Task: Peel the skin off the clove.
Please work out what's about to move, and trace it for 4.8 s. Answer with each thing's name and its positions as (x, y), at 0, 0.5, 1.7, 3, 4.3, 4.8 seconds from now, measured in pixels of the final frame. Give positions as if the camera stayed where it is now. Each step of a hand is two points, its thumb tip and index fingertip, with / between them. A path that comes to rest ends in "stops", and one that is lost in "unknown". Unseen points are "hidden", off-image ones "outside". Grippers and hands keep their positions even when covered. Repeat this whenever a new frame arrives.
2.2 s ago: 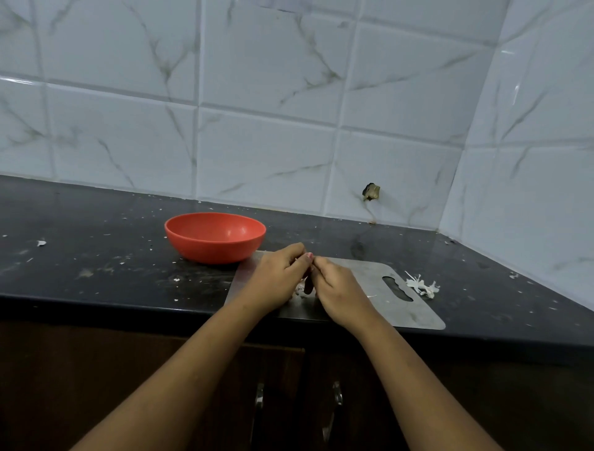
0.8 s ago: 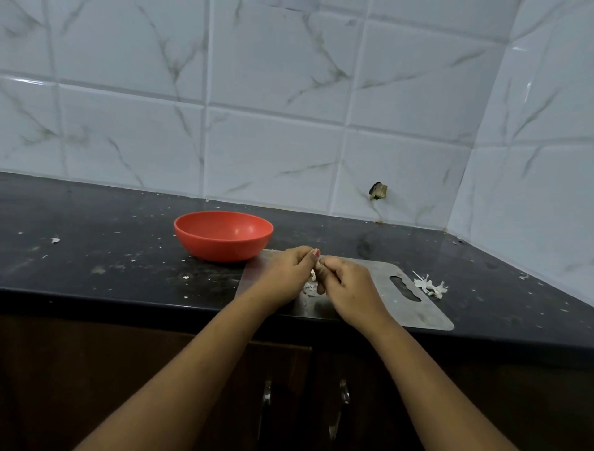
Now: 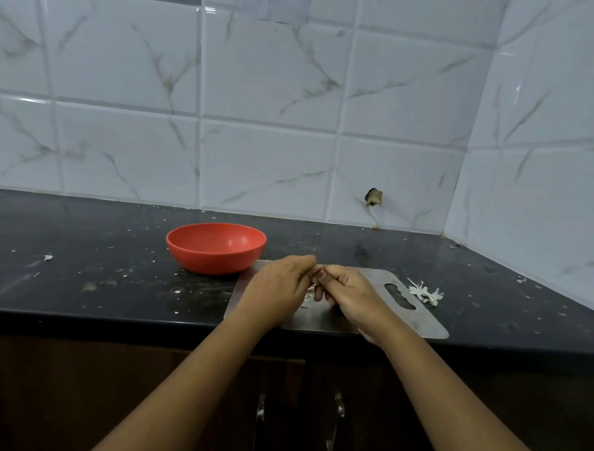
small garlic clove: (315, 272) (314, 279) (304, 277) stops
left hand: (314, 267)/(305, 279) (295, 274)/(299, 268) (298, 289)/(313, 277) (293, 281)/(301, 281) (298, 284)/(295, 282) (300, 285)/(296, 284)
right hand: (313, 268)/(303, 283) (317, 281)/(302, 271) (301, 283)/(307, 279) (320, 277)/(309, 273) (308, 282)/(300, 287) (310, 281)/(304, 287)

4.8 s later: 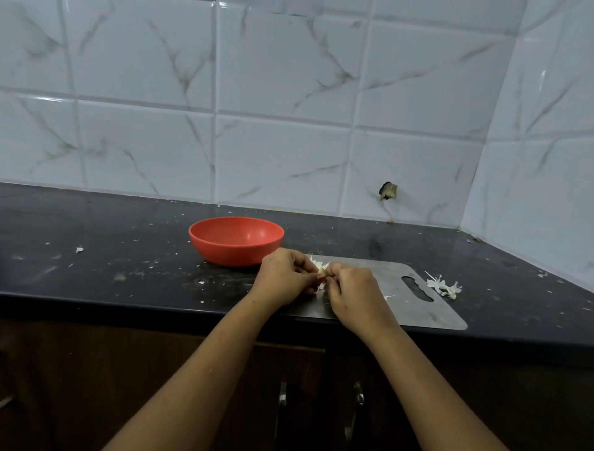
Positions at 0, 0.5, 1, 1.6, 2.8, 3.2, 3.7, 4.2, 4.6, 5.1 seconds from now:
left hand: (320, 277)/(316, 277) (321, 276)/(316, 275) (321, 276)/(318, 275) (321, 276)/(318, 276) (318, 272)/(319, 273) (316, 268)/(321, 265) (320, 263)/(317, 266) (320, 269)/(314, 274) (320, 270)/(314, 275) (320, 266)/(320, 268)

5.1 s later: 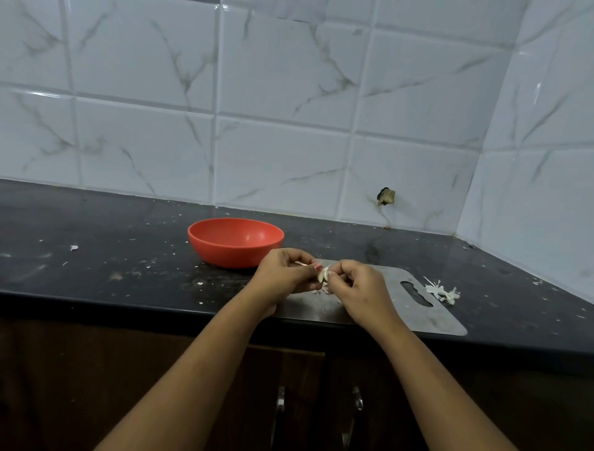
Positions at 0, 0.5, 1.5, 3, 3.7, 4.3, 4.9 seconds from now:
left hand: (320, 268)/(320, 270) (311, 271)/(319, 268) (315, 277)/(322, 270) (319, 276)/(322, 266) (318, 276)/(328, 260) stops
right hand: (327, 273)/(323, 283) (331, 271)/(329, 275) (335, 270)/(331, 272) (327, 272)/(324, 276) (322, 277)/(318, 265) (330, 275)/(323, 272) (333, 272)/(332, 273)

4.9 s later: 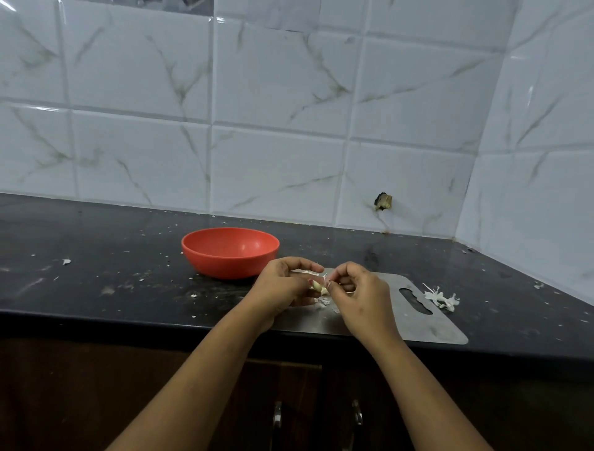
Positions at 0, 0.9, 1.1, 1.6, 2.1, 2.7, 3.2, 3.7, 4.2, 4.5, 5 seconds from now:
small garlic clove: (318, 286) (304, 275) (294, 256) hidden hidden hidden hidden hidden hidden hidden hidden
left hand: (315, 284)/(324, 273) (306, 276)/(299, 269) (290, 254)/(284, 245) (234, 247)/(238, 238) (288, 252)/(299, 248) (309, 288)/(316, 279) (291, 288)/(304, 283) (270, 282)/(287, 273) (289, 279)/(299, 276) (302, 280)/(309, 277) (292, 289)/(313, 281)
right hand: (329, 282)/(327, 283) (331, 280)/(322, 280) (341, 283)/(324, 275) (338, 290)/(319, 277) (335, 288)/(323, 286) (334, 286)/(307, 282) (341, 289)/(317, 289) (302, 288)/(290, 287) (364, 289)/(355, 293) (342, 282)/(328, 277) (323, 294)/(313, 288)

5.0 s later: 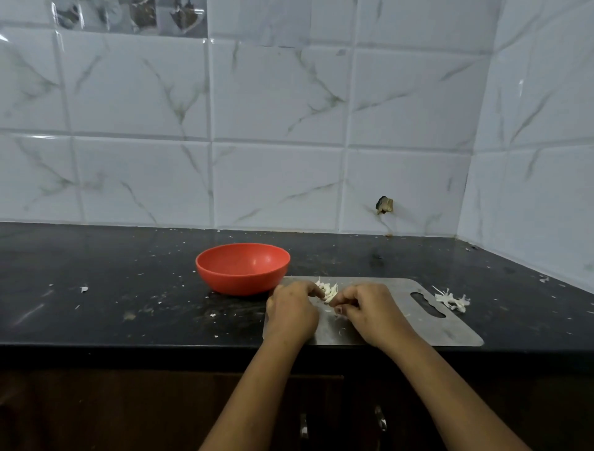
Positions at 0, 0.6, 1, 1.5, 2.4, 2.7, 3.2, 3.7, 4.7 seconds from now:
left hand: (306, 301)/(327, 291) (315, 299)/(327, 293) (316, 299)/(327, 293) (315, 301)/(327, 293) (313, 306)/(327, 295) (332, 294)/(328, 292) (324, 290)/(318, 292) (326, 299)/(322, 309) (331, 289)/(333, 292)
right hand: (337, 304)/(327, 299) (336, 310)/(326, 306) (338, 308)/(330, 310) (342, 306)/(330, 309) (342, 288)/(334, 294) (335, 293)/(328, 288) (333, 299)/(321, 295) (336, 293)/(327, 289) (340, 289)/(334, 286)

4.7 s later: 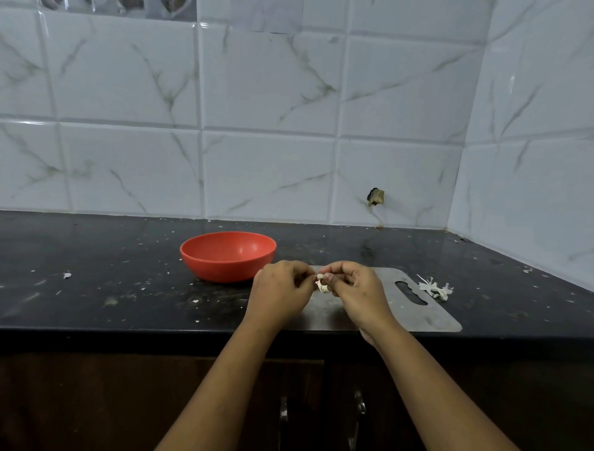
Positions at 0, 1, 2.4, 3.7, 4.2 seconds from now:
small garlic clove: (320, 277) (318, 275) (317, 263) (323, 259) (331, 253)
left hand: (315, 276)/(317, 279) (308, 278)/(297, 279) (311, 262)/(311, 263) (314, 260)/(316, 262) (327, 267)/(328, 269)
right hand: (324, 277)/(318, 273) (321, 279)/(316, 270) (316, 269)/(314, 263) (324, 264)/(322, 259) (334, 258)/(334, 252)

